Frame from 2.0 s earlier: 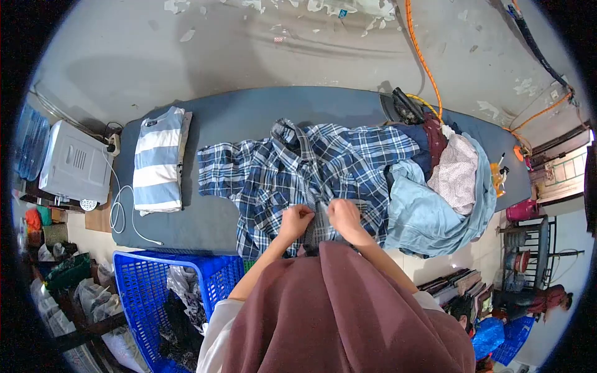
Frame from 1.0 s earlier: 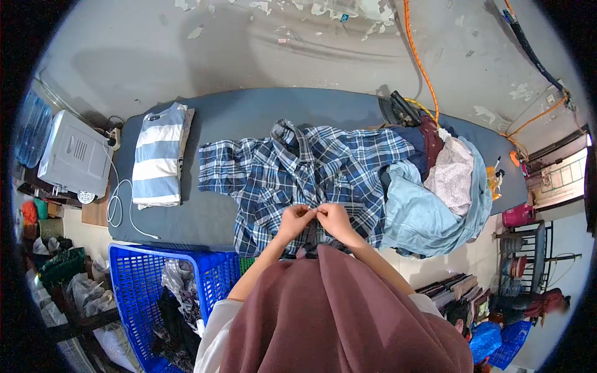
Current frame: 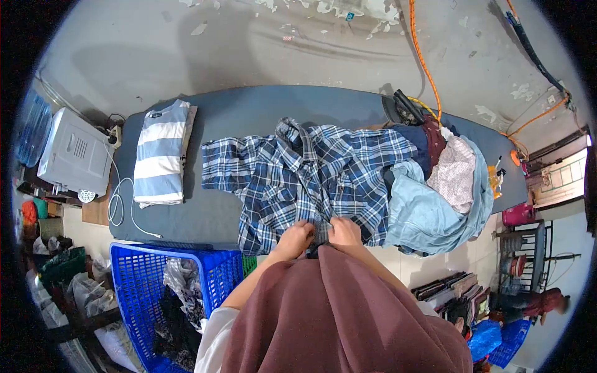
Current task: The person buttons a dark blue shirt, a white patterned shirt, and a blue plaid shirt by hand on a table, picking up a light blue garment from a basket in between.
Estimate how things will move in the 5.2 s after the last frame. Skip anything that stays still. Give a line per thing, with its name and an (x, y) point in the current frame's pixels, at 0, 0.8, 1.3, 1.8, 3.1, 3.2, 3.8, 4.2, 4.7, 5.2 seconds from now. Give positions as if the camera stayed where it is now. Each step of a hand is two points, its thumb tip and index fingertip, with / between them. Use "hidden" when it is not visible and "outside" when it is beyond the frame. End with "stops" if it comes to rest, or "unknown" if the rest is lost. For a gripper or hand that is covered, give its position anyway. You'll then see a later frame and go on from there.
blue plaid shirt: (314, 191) (315, 192) (317, 197) (317, 202) (313, 199) (313, 199) (314, 137) (305, 137) stops
left hand: (312, 236)/(311, 232) (315, 243)/(315, 238) (312, 247)/(312, 243) (327, 250)/(326, 250) (276, 187)/(265, 176) (249, 179)/(227, 174) (153, 97)/(148, 102) (301, 179)/(295, 154) (300, 147)/(298, 136) (307, 153)/(308, 145)
right hand: (333, 229)/(334, 225) (344, 238)/(349, 238) (339, 242)/(343, 242) (335, 251)/(336, 251) (360, 185)/(368, 177) (369, 176)/(383, 175) (430, 90)/(423, 94) (328, 179)/(334, 159) (310, 142)/(318, 136) (320, 142)/(322, 136)

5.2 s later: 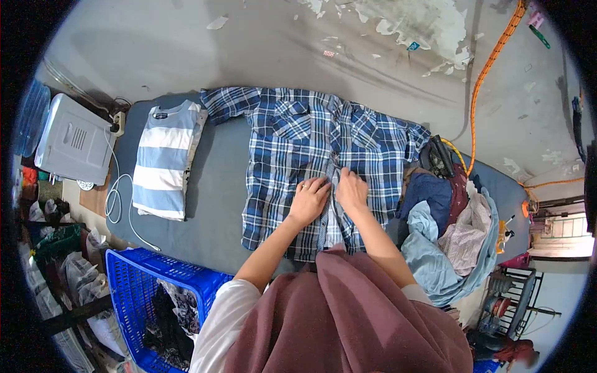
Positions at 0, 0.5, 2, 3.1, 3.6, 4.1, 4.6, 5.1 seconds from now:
left hand: (327, 194)/(329, 184) (326, 190)/(323, 188) (331, 187)/(329, 190) (329, 192)/(326, 189) (326, 218)/(324, 212) (324, 223)/(325, 210) (325, 224)/(327, 209) (324, 231)/(321, 221)
right hand: (343, 182)/(347, 175) (346, 194)/(349, 184) (333, 193)/(333, 193) (333, 206)/(337, 193) (341, 214)/(343, 214) (338, 215)/(341, 209) (338, 205)/(341, 202) (338, 218)/(341, 215)

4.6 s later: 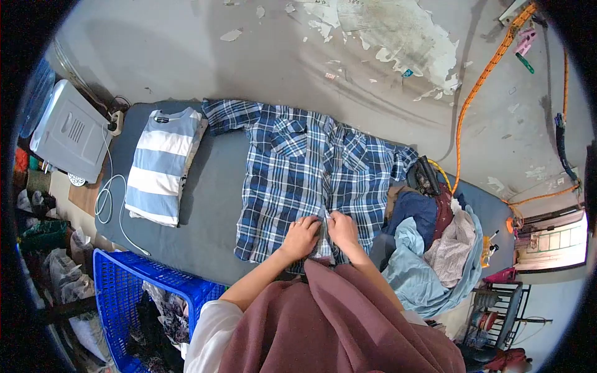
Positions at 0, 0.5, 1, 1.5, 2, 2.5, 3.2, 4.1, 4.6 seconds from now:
left hand: (317, 238)/(319, 223) (315, 244)/(313, 234) (316, 243)/(311, 238) (318, 239)/(311, 235) (319, 238)/(312, 234) (318, 235)/(313, 232) (321, 244)/(313, 243) (319, 246)/(318, 246) (319, 241)/(319, 244)
right hand: (330, 219)/(332, 217) (329, 232)/(332, 229) (331, 236)/(334, 233) (329, 238)/(334, 236) (329, 239)/(335, 236) (332, 240)/(334, 238) (333, 244)/(339, 244) (326, 247)/(325, 247) (322, 247)/(323, 245)

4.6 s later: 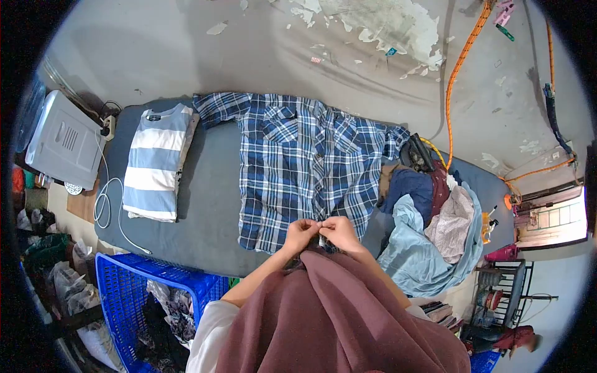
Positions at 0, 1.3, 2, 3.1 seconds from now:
blue plaid shirt: (311, 170) (312, 171) (318, 179) (453, 271)
left hand: (318, 224)/(317, 227) (314, 228)/(312, 223) (316, 240)/(314, 231) (454, 332)/(459, 319)
right hand: (321, 228)/(322, 227) (321, 234)/(323, 232) (325, 242)/(327, 242) (455, 286)/(453, 267)

